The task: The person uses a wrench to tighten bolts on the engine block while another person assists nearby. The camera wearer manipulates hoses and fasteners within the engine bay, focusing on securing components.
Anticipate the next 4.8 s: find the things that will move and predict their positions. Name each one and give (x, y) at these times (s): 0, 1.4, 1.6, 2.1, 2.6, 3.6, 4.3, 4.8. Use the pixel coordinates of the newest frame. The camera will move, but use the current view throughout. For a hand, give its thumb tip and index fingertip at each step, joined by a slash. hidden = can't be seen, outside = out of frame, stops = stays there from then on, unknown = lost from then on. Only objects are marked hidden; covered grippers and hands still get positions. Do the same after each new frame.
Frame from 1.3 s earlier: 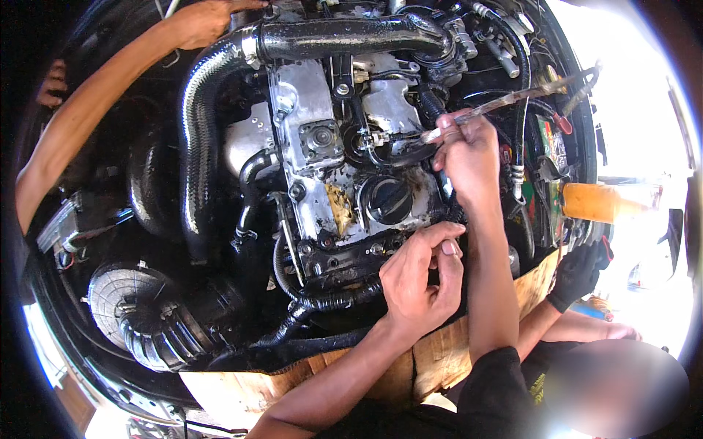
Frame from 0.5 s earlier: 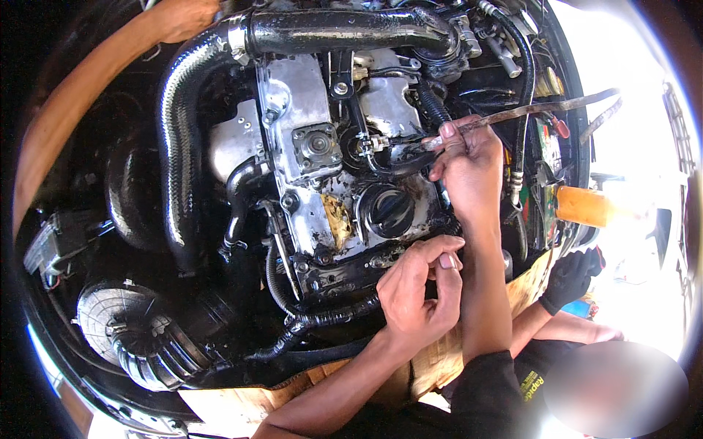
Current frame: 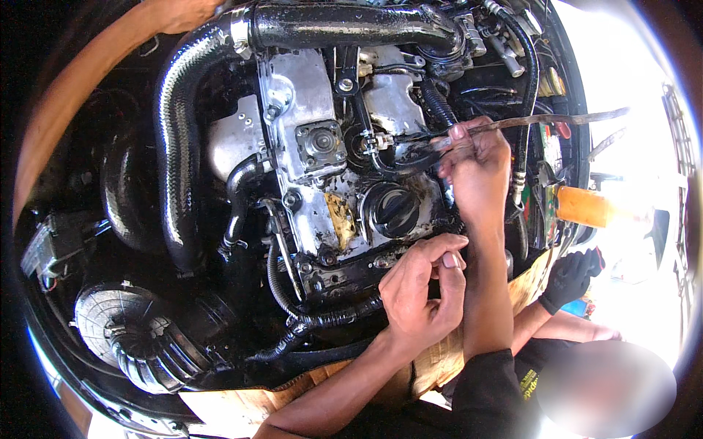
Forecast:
long thin flexible metal strip: (538, 119) (527, 104) (521, 104) (571, 149) (542, 199) (491, 236) (533, 184) (532, 190)
left hand: (443, 252)/(452, 238) (444, 248)/(453, 233) (444, 248)/(452, 233) (439, 250)/(451, 236) (385, 158)/(376, 134) (394, 132)/(375, 116) stops
right hand: (455, 126)/(450, 137) (448, 123)/(444, 136) (438, 124)/(436, 139) (505, 124)/(497, 124) (459, 164)/(456, 155) (441, 165)/(435, 159) (446, 140)/(442, 138) (437, 148)/(442, 148)

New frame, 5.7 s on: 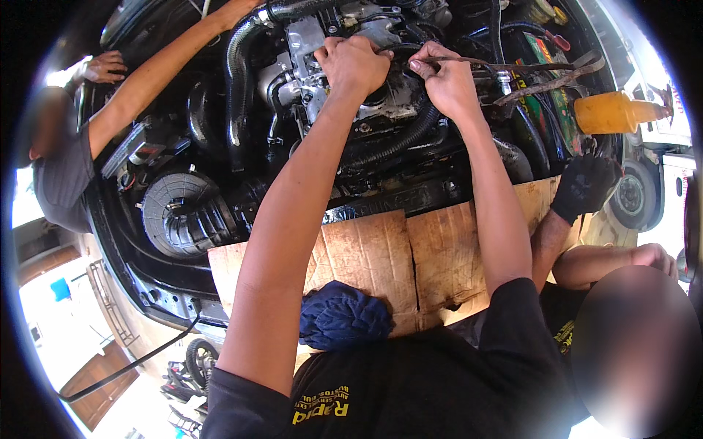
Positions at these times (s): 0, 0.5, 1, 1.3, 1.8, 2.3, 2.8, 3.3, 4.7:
long thin flexible metal strip: (527, 67) (523, 54) (506, 23) (482, 10) (488, 15) (449, 15) (444, 16) (452, 19) (440, 23)
right hand: (413, 60)/(418, 59) (409, 56)/(413, 55) (415, 48)/(419, 51) (411, 46)/(417, 49) (411, 47)/(416, 47) (410, 42)/(413, 45) (416, 39)/(418, 38) (418, 34)/(420, 37) (412, 37)/(415, 40)

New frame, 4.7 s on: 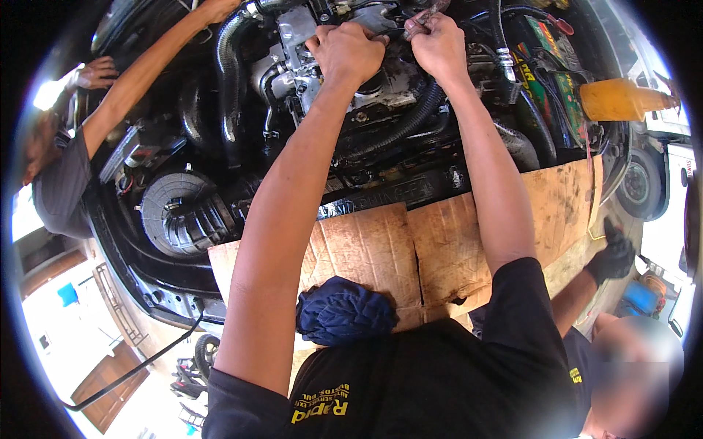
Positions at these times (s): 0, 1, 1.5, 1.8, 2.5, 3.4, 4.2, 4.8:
long thin flexible metal strip: (436, 8) (492, 32) (499, 11) (494, 1) outside (521, 49) (491, 102) (481, 120)
right hand: (407, 23)/(410, 25) (410, 39)/(408, 38) (412, 32)/(410, 31) (412, 31)/(414, 30) (410, 30)/(410, 31) (416, 38)/(414, 30) (416, 53)/(412, 41) (411, 61)/(409, 47)

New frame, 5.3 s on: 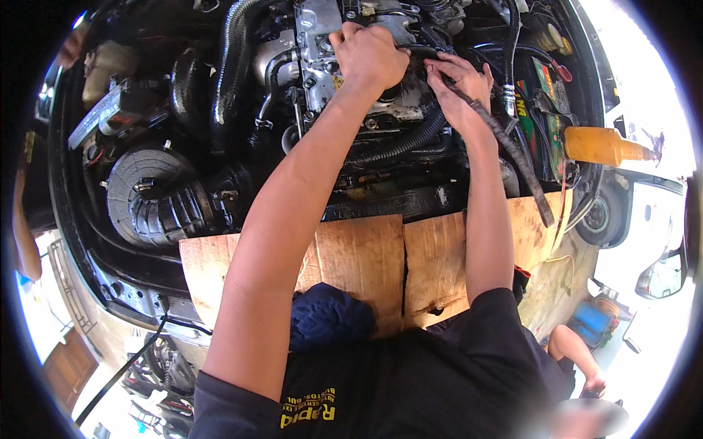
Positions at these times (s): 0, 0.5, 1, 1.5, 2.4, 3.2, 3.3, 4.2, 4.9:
long thin flexible metal strip: (500, 134) (502, 128) (505, 121) (504, 125) (502, 127) (500, 126) (508, 129) (513, 159) (539, 97)
right hand: (429, 73)/(428, 64) (426, 66)/(424, 59) (429, 66)/(426, 59) (427, 66)/(424, 58) (426, 67)/(422, 59) (426, 66)/(422, 58) (427, 67)/(424, 59) (445, 64)/(441, 62) (432, 64)/(433, 59)

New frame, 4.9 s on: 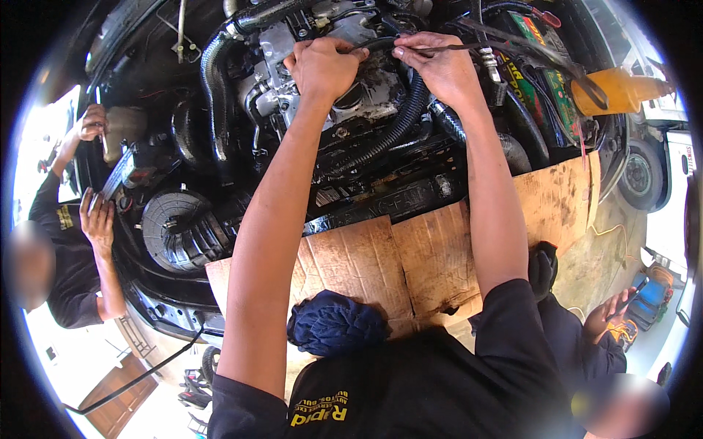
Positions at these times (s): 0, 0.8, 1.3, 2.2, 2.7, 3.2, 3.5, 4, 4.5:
long thin flexible metal strip: (522, 50) (482, 16) (512, 59) (484, 37) (473, 36) (471, 30) (467, 26) (471, 14) (474, 31)
left hand: (366, 53)/(348, 50) (370, 53)/(351, 46) (369, 53)/(352, 48) (368, 53)/(351, 49) (369, 53)/(352, 49) (371, 52)/(353, 46) (369, 52)/(352, 48) (370, 50)/(355, 47) (346, 73)/(347, 62)

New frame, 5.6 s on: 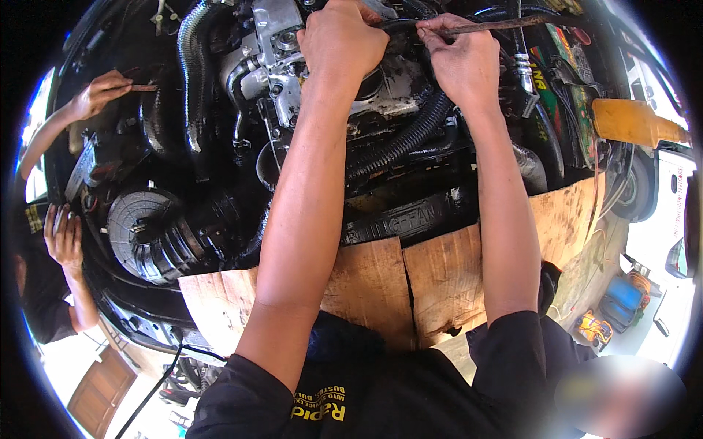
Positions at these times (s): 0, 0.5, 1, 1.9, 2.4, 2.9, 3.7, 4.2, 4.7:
long thin flexible metal strip: (527, 21) (529, 35) (524, 39) (536, 69) (534, 58) (535, 59) (532, 61) (536, 38) (542, 38)

